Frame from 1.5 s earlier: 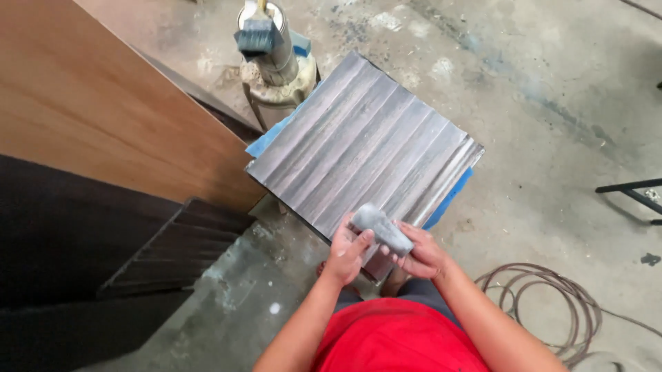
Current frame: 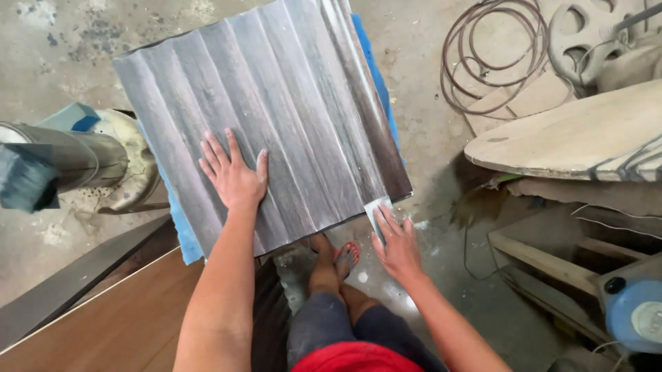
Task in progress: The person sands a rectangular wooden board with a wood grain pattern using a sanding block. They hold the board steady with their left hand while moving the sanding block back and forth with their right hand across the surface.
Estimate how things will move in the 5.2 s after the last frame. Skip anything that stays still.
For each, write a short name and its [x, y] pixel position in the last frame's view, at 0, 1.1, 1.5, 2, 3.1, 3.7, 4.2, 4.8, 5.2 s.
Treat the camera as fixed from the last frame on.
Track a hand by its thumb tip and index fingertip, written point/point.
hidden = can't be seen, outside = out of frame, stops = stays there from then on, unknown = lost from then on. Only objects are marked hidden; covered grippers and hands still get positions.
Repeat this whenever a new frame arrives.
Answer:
gray sanding block: [383, 219] [381, 221] [376, 202] [372, 194] [377, 202] [370, 185] [376, 197] [371, 184] [388, 225]
right hand: [374, 234]/[374, 211] [378, 240]/[373, 214] [369, 222]/[366, 201] [363, 211]/[360, 191] [370, 222]/[366, 204] [361, 204]/[358, 186] [367, 221]/[363, 197] [363, 205]/[359, 184] [378, 246]/[374, 221]

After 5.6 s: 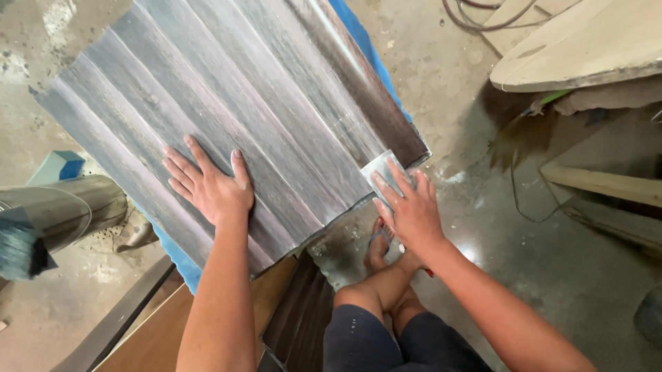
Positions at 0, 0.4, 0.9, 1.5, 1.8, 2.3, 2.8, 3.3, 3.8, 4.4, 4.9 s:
gray sanding block: [385, 174] [379, 173] [384, 181] [383, 184] [378, 174] [381, 177] [384, 182] [401, 200] [377, 175] [361, 150] [345, 130]
right hand: [378, 200]/[374, 176] [374, 197]/[366, 170] [380, 203]/[372, 179] [380, 205]/[369, 183] [373, 196]/[366, 172] [379, 199]/[368, 175] [383, 204]/[371, 181] [399, 222]/[387, 199] [374, 196]/[363, 172] [355, 171]/[345, 146] [345, 156]/[334, 129]

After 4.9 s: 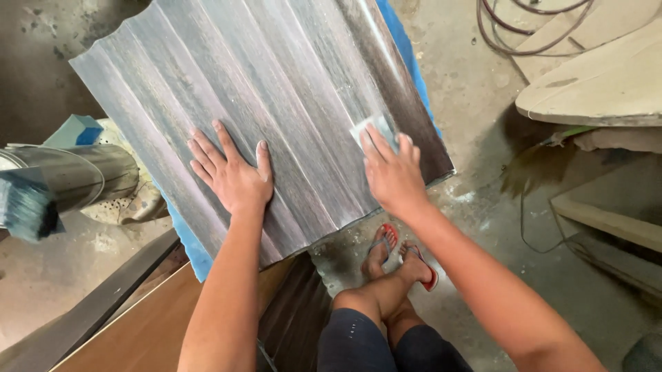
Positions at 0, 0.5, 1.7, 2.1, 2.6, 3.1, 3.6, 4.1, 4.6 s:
gray sanding block: [374, 136] [408, 202] [414, 192] [372, 109] [373, 112] [404, 164] [420, 191] [418, 196] [423, 192]
right hand: [370, 163]/[363, 135] [403, 224]/[395, 200] [408, 212]/[401, 187] [369, 137]/[363, 110] [366, 135]/[361, 110] [398, 184]/[391, 160] [414, 210]/[407, 186] [414, 215]/[404, 192] [418, 211]/[410, 188]

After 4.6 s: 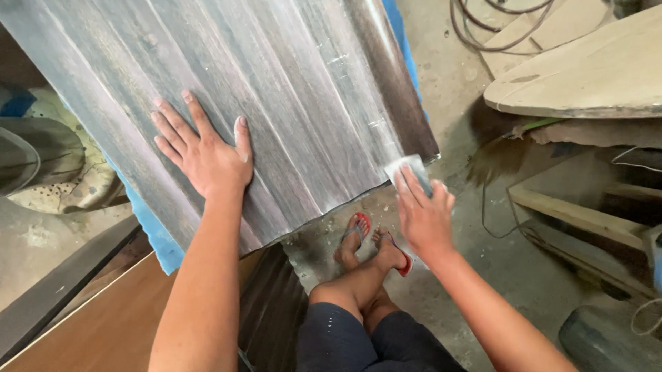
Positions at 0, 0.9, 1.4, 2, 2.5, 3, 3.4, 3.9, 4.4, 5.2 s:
gray sanding block: [409, 178] [403, 166] [406, 167] [425, 218] [501, 282] [440, 206] [405, 190] [393, 173] [392, 177] [384, 161]
left hand: [246, 120]/[186, 95] [245, 120]/[185, 94] [246, 118]/[186, 93] [245, 121]/[186, 94] [409, 221]/[396, 160] [446, 207]/[430, 191] [430, 205]/[398, 189] [417, 180]/[391, 160] [418, 184]/[390, 164] [408, 171]/[382, 151]
right hand: [402, 198]/[395, 174] [400, 192]/[390, 163] [403, 194]/[394, 166] [422, 243]/[415, 217] [494, 295]/[495, 272] [455, 204]/[449, 175] [512, 158]/[502, 140] [494, 208]/[487, 194] [496, 170]/[488, 156] [370, 14]/outside

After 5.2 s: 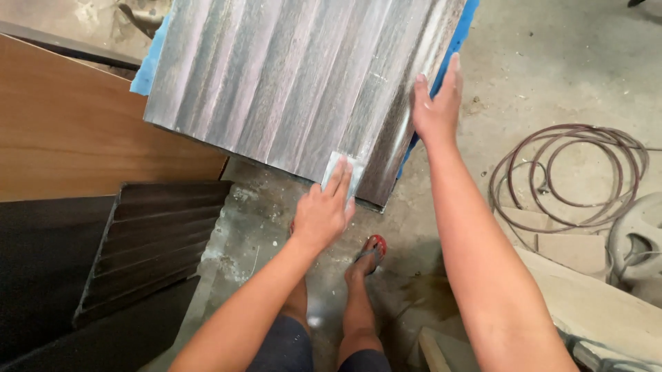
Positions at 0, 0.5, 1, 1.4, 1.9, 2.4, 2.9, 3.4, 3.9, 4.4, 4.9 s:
gray sanding block: [342, 177] [334, 197] [350, 175] [339, 210] [346, 181] [357, 150] [362, 139] [343, 189] [351, 174] [357, 162] [365, 140]
left hand: [351, 200]/[348, 168] [345, 220]/[340, 188] [361, 200]/[355, 166] [347, 240]/[344, 204] [359, 219]/[355, 173] [384, 184]/[370, 142] [393, 196]/[373, 135] [369, 237]/[354, 184] [363, 199]/[362, 165] [367, 186]/[366, 156] [375, 164]/[376, 134]
right hand: [423, 75]/[457, 56] [421, 77]/[446, 63] stops

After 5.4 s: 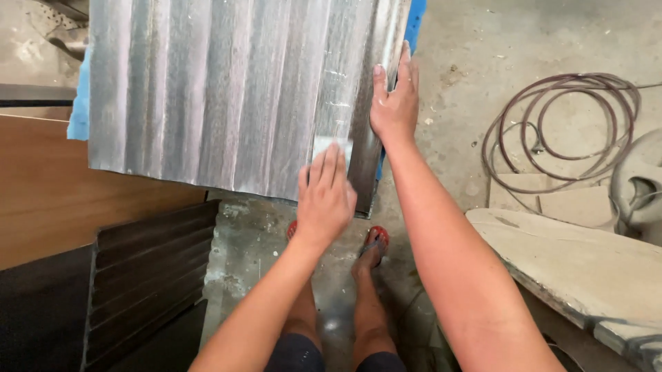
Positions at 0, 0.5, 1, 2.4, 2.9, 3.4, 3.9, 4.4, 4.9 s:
gray sanding block: [331, 160] [328, 172] [326, 176] [333, 101] [329, 134] [325, 171] [333, 119] [339, 83] [323, 188]
left hand: [346, 184]/[342, 151] [344, 195]/[339, 161] [369, 219]/[336, 169] [383, 153]/[344, 93] [378, 193]/[339, 129] [374, 226]/[335, 160] [386, 170]/[345, 109] [392, 150]/[353, 76] [367, 236]/[335, 181]

